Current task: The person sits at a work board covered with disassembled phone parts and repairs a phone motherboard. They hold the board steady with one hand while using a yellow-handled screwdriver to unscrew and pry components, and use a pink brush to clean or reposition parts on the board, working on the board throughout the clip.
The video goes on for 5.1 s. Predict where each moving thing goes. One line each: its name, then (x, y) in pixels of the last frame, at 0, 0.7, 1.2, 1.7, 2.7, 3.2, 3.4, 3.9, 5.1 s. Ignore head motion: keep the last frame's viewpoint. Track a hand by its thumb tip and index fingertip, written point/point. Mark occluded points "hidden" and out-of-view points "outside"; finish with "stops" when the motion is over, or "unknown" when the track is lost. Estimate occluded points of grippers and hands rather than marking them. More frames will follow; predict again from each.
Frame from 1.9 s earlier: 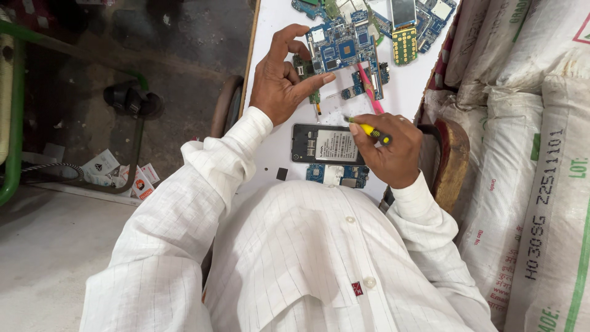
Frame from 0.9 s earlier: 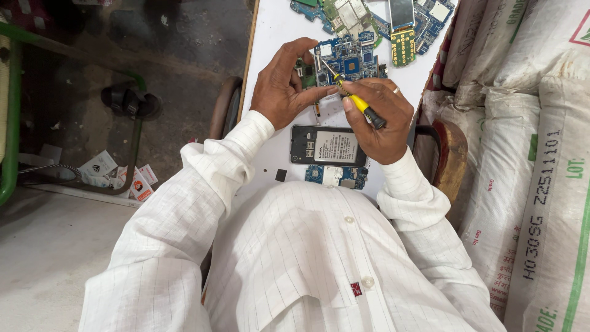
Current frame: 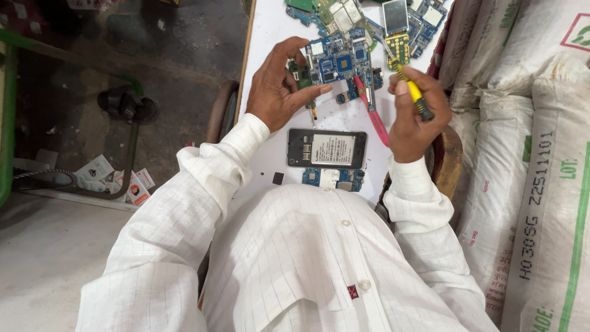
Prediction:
blue L-shaped phone motherboard: (341, 62) (344, 65) (342, 64) (344, 65) (343, 66) (344, 66) (344, 67) (347, 72) (344, 65)
yellow-handled screwdriver: (412, 89) (354, 103) (356, 106) (410, 100) (396, 103) (390, 106) (392, 107) (396, 109) (396, 106)
left hand: (328, 92)/(309, 41) (331, 96)/(314, 44) (328, 93)/(310, 43) (330, 96)/(312, 44) (329, 97)/(312, 44) (329, 97)/(313, 43) (330, 97)/(314, 43) (330, 101)/(318, 49) (330, 96)/(313, 44)
right hand: (404, 85)/(408, 71) (342, 103)/(343, 88) (347, 106)/(346, 92) (399, 99)/(400, 86) (372, 107)/(384, 91) (365, 111)/(378, 92) (377, 109)/(385, 90) (390, 109)/(388, 90) (361, 117)/(390, 85)

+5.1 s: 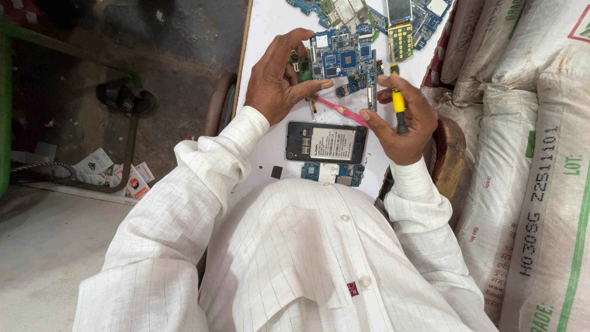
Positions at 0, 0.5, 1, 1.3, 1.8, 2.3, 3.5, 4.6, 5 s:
blue L-shaped phone motherboard: (345, 57) (349, 70) stops
yellow-handled screwdriver: (398, 100) (395, 88) (390, 90) (392, 90) (396, 91) (396, 90) (395, 86) stops
left hand: (331, 90)/(314, 36) (331, 99)/(320, 44) stops
right hand: (362, 111)/(392, 78) (351, 129)/(401, 60) (349, 136)/(393, 62) (350, 137)/(393, 63) (352, 139)/(393, 66) (352, 139)/(394, 65) stops

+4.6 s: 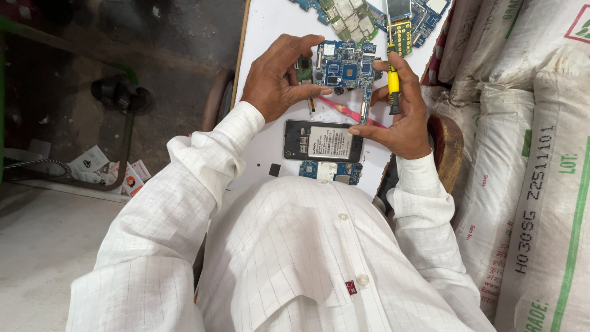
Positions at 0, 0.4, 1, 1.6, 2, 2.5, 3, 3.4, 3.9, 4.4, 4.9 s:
blue L-shaped phone motherboard: (348, 69) (348, 70) (348, 75) (339, 58) (345, 62) (347, 65) (351, 74) stops
yellow-handled screwdriver: (393, 81) (394, 83) (394, 85) (404, 84) (401, 105) (391, 108) (365, 105) (366, 115) (366, 107) stops
left hand: (329, 98)/(323, 39) (329, 98)/(323, 39) (328, 103)/(325, 44) (327, 85)/(314, 32) (331, 91)/(318, 35) (330, 96)/(320, 38) stops
right hand: (349, 135)/(392, 57) (350, 136)/(395, 60) (348, 140)/(389, 61) (360, 122)/(405, 64) (387, 105)/(386, 89) (374, 101)/(372, 91) (352, 102)/(351, 84) (353, 111)/(348, 101) (352, 104)/(349, 90) (357, 101)/(355, 87) (355, 105)/(351, 92)

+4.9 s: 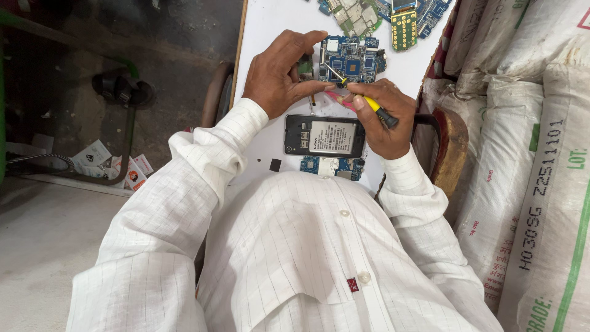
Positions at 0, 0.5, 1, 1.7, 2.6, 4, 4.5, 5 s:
yellow-handled screwdriver: (371, 102) (407, 89) (404, 96) (370, 103) (399, 88) (396, 83) (405, 76) (394, 79)
right hand: (358, 99)/(354, 86) (396, 82)/(392, 71) (392, 87)/(389, 74) (357, 98)/(355, 84) (387, 83)/(387, 75) (375, 85)/(384, 68) (392, 76)/(390, 61) (383, 86)/(384, 57)

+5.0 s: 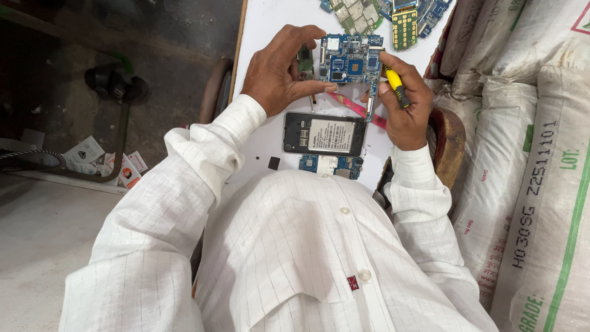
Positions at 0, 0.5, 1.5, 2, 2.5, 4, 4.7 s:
blue L-shaped phone motherboard: (352, 64) (350, 67) (347, 64) (348, 62) (350, 65) (350, 57) outside
yellow-handled screwdriver: (393, 78) (393, 82) (390, 78) (418, 75) (372, 103) (425, 83) (372, 84)
left hand: (334, 95)/(323, 36) (335, 94)/(323, 37) (331, 91)/(321, 36) (333, 92)/(322, 38) (333, 96)/(322, 39) (337, 89)/(324, 31) (322, 32)/outside
right hand: (381, 85)/(383, 56) (378, 85)/(382, 65) (375, 86)/(381, 59) (409, 75)/(414, 49) (361, 102)/(363, 86) (417, 77)/(415, 64) (363, 84)/(361, 71)

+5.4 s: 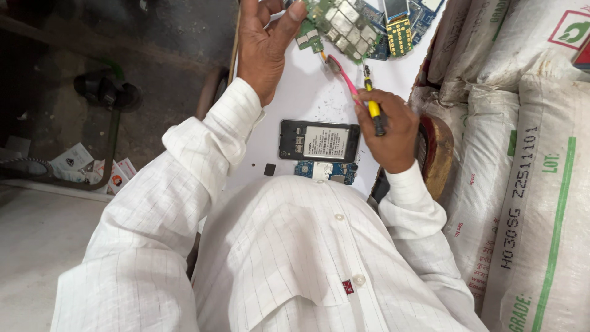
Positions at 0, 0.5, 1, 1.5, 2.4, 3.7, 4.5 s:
blue L-shaped phone motherboard: (310, 6) (301, 3) (342, 45) (347, 35) (350, 62) (352, 75) (354, 69)
yellow-handled screwdriver: (373, 106) (376, 106) (419, 89) (427, 88) (405, 118) (402, 113) (406, 95)
pink toothbrush: (352, 89) (355, 94) (350, 105) stops
small green circuit board with flex cable: (309, 38) (307, 41) (288, 19) stops
large green motherboard with silver shields: (347, 27) (339, 32) (352, 61) (356, 59) (334, 27) (335, 32) (335, 32)
left hand: (305, 3)/outside (312, 16)/outside (333, 76)/(307, 22) (344, 60)/(315, 25) (338, 90)/(323, 32) (340, 103)/(329, 45) (344, 99)/(331, 33)
right hand: (358, 107)/(363, 96) (359, 107)/(365, 97) (418, 82)/(401, 80) (414, 82)/(415, 74) (399, 117)/(398, 90) (392, 107)/(389, 89) (393, 88)/(398, 75)

